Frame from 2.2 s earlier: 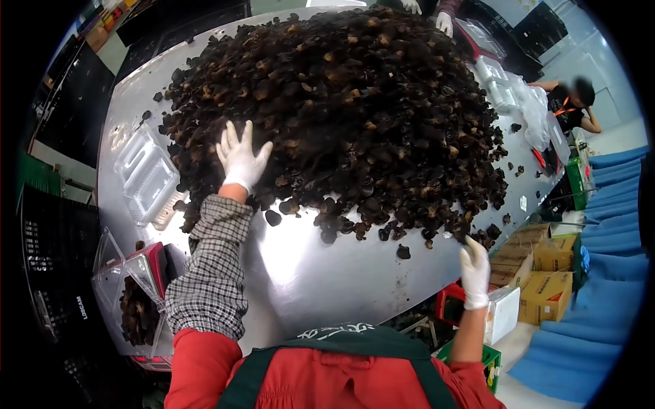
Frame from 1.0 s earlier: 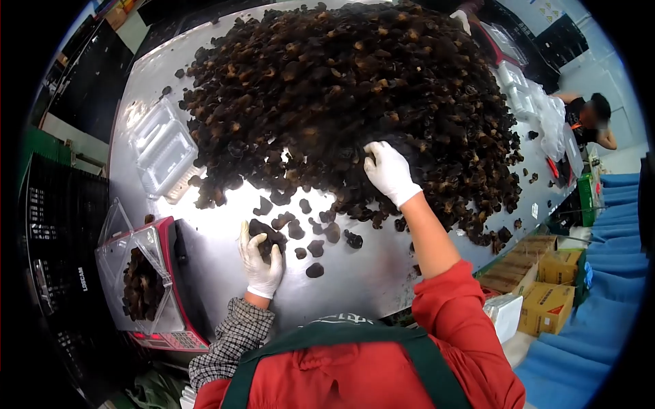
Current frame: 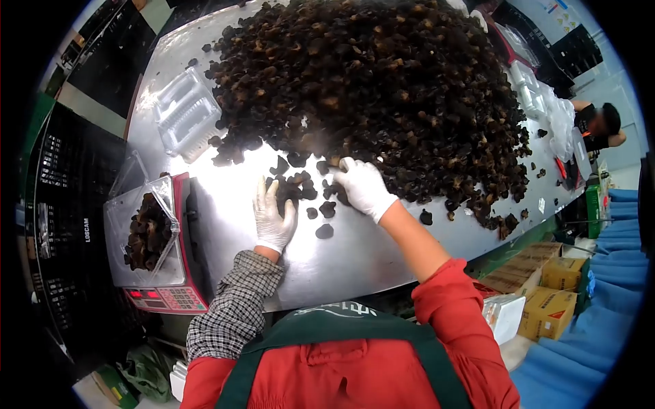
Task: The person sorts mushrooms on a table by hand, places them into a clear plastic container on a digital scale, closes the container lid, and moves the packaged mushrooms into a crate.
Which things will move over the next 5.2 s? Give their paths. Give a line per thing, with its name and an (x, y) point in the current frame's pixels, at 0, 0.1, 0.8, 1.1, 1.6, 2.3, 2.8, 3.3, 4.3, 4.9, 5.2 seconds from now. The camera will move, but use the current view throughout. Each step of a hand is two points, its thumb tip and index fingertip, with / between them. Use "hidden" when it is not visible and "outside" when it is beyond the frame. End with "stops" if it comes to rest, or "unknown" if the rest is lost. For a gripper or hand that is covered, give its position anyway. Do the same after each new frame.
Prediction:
handful of dark mushrooms: (299, 191) (299, 191) (299, 191) (299, 191) (299, 191) (299, 191) (299, 191) (299, 191) (307, 205) (286, 207) (296, 205)
ragged brown mushroom piece: hidden hidden (396, 197) (431, 242) (431, 242) (431, 242) (440, 247) hidden hidden hidden hidden
left hand: (287, 203)/(274, 182) (287, 203)/(274, 182) (290, 203)/(276, 182) (292, 203)/(278, 180) (291, 203)/(279, 179) (290, 202)/(279, 180) (288, 201)/(279, 181) (289, 202)/(278, 180) (293, 236)/(277, 203) (281, 246)/(268, 210) (267, 211)/(247, 181)
right hand: (346, 181)/(340, 178) (345, 182)/(342, 182) (395, 205)/(394, 197) (463, 262)/(467, 254) (347, 212)/(347, 203) (483, 229)/(481, 225) (439, 250)/(442, 245) (433, 232)/(435, 223) (385, 182)/(393, 162) (316, 228)/(313, 212) (341, 124)/(341, 113)

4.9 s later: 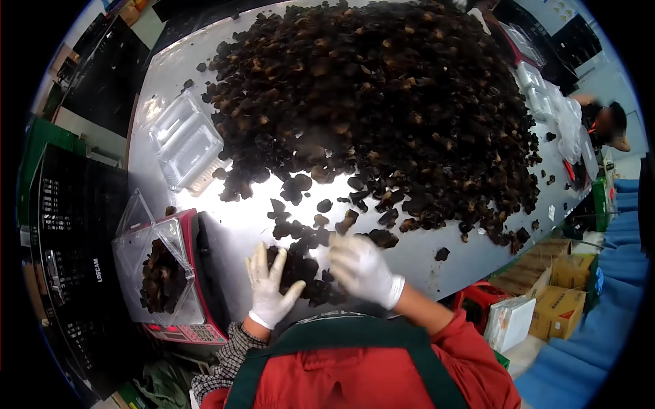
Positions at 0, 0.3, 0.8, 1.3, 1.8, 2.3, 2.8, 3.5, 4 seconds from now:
handful of dark mushrooms: (305, 261) (317, 269) (317, 269) (317, 269) (317, 269) (306, 265) (307, 251) stops
left hand: (299, 284)/(283, 252) (282, 254)/(259, 226) (338, 162)/(337, 143) (338, 230)/(339, 226) (289, 148)/(263, 126) (280, 251)/(265, 234) (270, 307)/(261, 295) (292, 294)/(268, 269) (262, 334)/(247, 323)
right hand: (333, 269)/(330, 253) (352, 152)/(352, 140) (455, 212)/(453, 203) (436, 260)/(441, 244) (394, 244)/(400, 226) (365, 213)/(369, 202) (359, 219)/(358, 213) (431, 288)/(433, 278) (327, 302)/(320, 294)

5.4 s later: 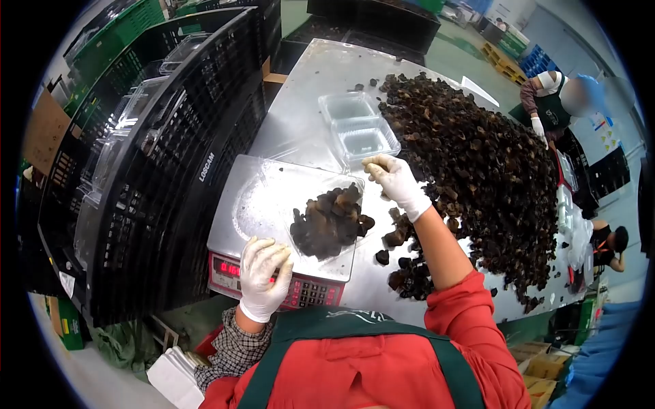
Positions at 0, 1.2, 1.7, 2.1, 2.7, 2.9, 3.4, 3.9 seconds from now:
left hand: (288, 262)/(289, 254) (315, 207)/(314, 201) (319, 203)/(320, 198) (324, 204)/(324, 199) (301, 191)/(301, 189) (228, 174)/(234, 169) (210, 176)/(233, 178) (200, 218)/(223, 206)
right hand: (369, 166)/(363, 164) (344, 185)/(343, 186) (398, 186)/(396, 189) (339, 196)/(338, 192) (424, 214)/(422, 217) (498, 258)/(499, 249) (497, 303)/(496, 303) (372, 213)/(372, 207)

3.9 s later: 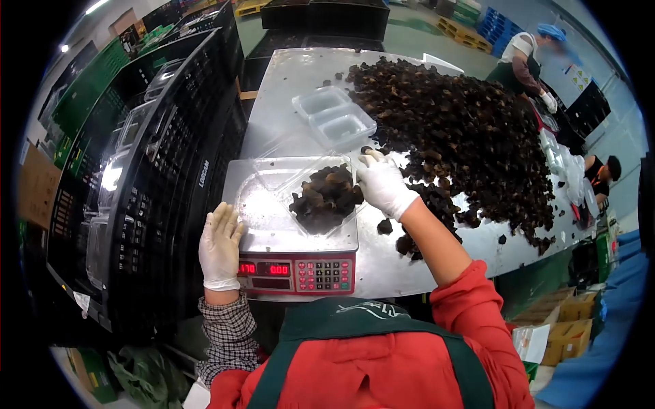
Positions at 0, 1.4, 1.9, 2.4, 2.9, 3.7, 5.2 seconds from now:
clear plastic clamshell container: (312, 188) (312, 188) (312, 188) (309, 189) (328, 201) (268, 110) hidden
left hand: (206, 214)/(225, 204) (205, 205)/(219, 193) (221, 192)/(235, 183) (232, 162)/(257, 178) (307, 235)/(290, 206) (213, 227)/(160, 176) (345, 131)/(340, 128)
right hand: (363, 181)/(361, 175) (394, 224)/(394, 220) (394, 187)/(389, 190) (383, 171)/(380, 170) (370, 188)/(370, 201) (349, 166)/(345, 160) (392, 254)/(395, 256)

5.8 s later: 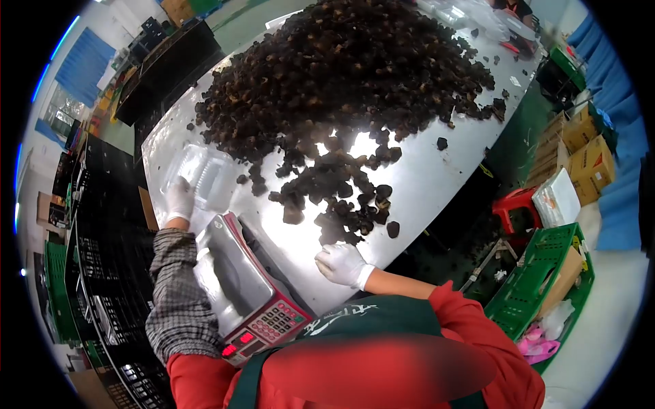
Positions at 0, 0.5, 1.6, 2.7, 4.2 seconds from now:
clear plastic clamshell container: (200, 182) (209, 269) stops
handful of dark mushrooms: (341, 202) (341, 202) (332, 216) (344, 209) (344, 209)
left hand: (193, 188)/(186, 186) (239, 311)/(216, 299) (327, 241)/(313, 232) (335, 235)/(332, 233) (325, 213)/(281, 201)
right hand: (320, 262)/(325, 263) (370, 194)/(366, 187) (352, 226)/(345, 216) (393, 240)/(390, 233) (430, 136)/(430, 131)

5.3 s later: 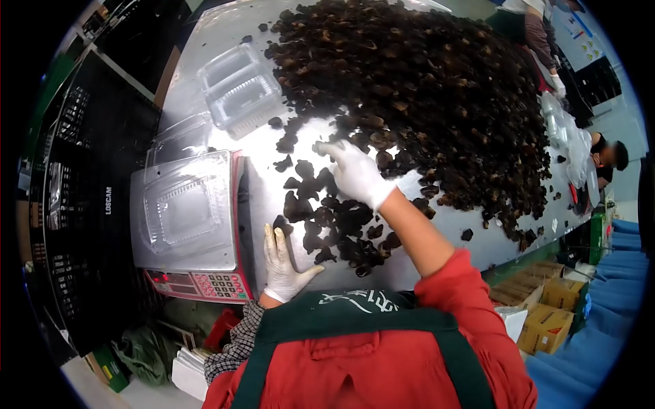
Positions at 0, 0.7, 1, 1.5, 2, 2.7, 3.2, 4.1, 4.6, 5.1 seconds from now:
handful of dark mushrooms: (336, 225) (334, 230) (331, 234) (326, 233) (326, 233) (326, 233) (331, 237) (329, 228) (253, 158) (189, 190)
left hand: (321, 269)/(278, 228) (316, 272)/(273, 230) (314, 283)/(286, 249) (314, 286)/(282, 251) (315, 287)/(279, 252) (288, 269)/(283, 256) (320, 297)/(292, 251) (326, 255)/(328, 226) (242, 214)/(237, 180) (169, 217)/(163, 199)
right hand: (335, 164)/(324, 150) (362, 209)/(349, 194) (303, 277)/(290, 255) (328, 230)/(330, 221) (339, 227)/(337, 223) (457, 279)/(458, 279) (354, 279)/(379, 239) (336, 257)/(331, 235) (248, 201)/(240, 178) (167, 210)/(169, 198)

